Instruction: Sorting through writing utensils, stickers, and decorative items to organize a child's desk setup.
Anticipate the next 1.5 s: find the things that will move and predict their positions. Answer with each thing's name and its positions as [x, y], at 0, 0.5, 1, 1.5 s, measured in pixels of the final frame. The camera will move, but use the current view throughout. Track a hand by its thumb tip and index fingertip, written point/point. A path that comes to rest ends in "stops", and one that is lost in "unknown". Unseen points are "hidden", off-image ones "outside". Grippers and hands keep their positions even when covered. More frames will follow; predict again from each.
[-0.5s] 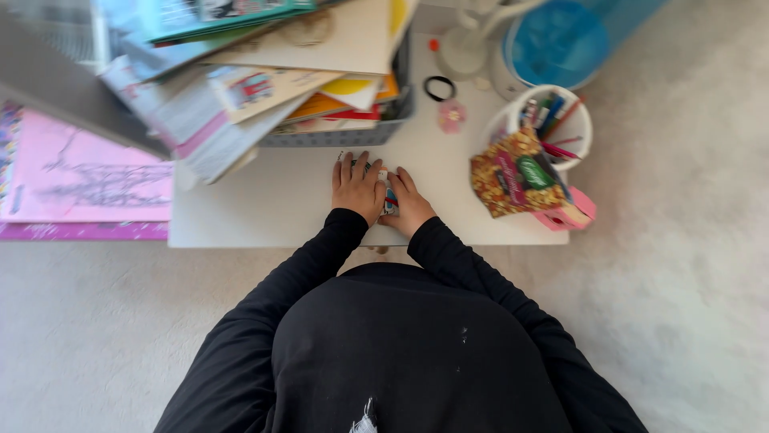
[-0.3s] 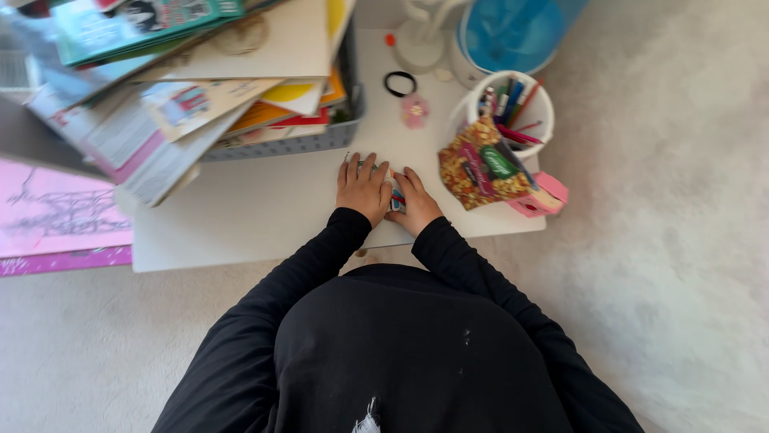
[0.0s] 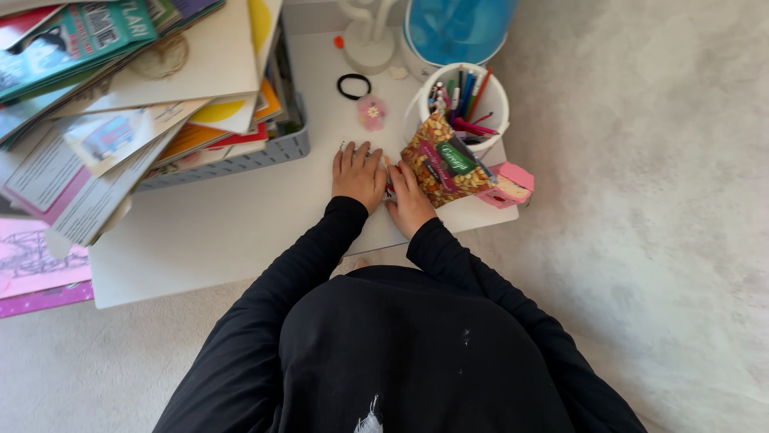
pile of paper stickers: [375, 180] [391, 174] [396, 165] [398, 162]
short red pencil: hidden [411, 181] [532, 106] [512, 110]
left hand: [382, 170]/[379, 150] [372, 150]/[376, 128] [394, 172]/[378, 144] [413, 161]/[416, 129]
right hand: [389, 205]/[391, 165] [414, 187]/[413, 181] [545, 103]/[545, 95] [512, 116]/[522, 96]

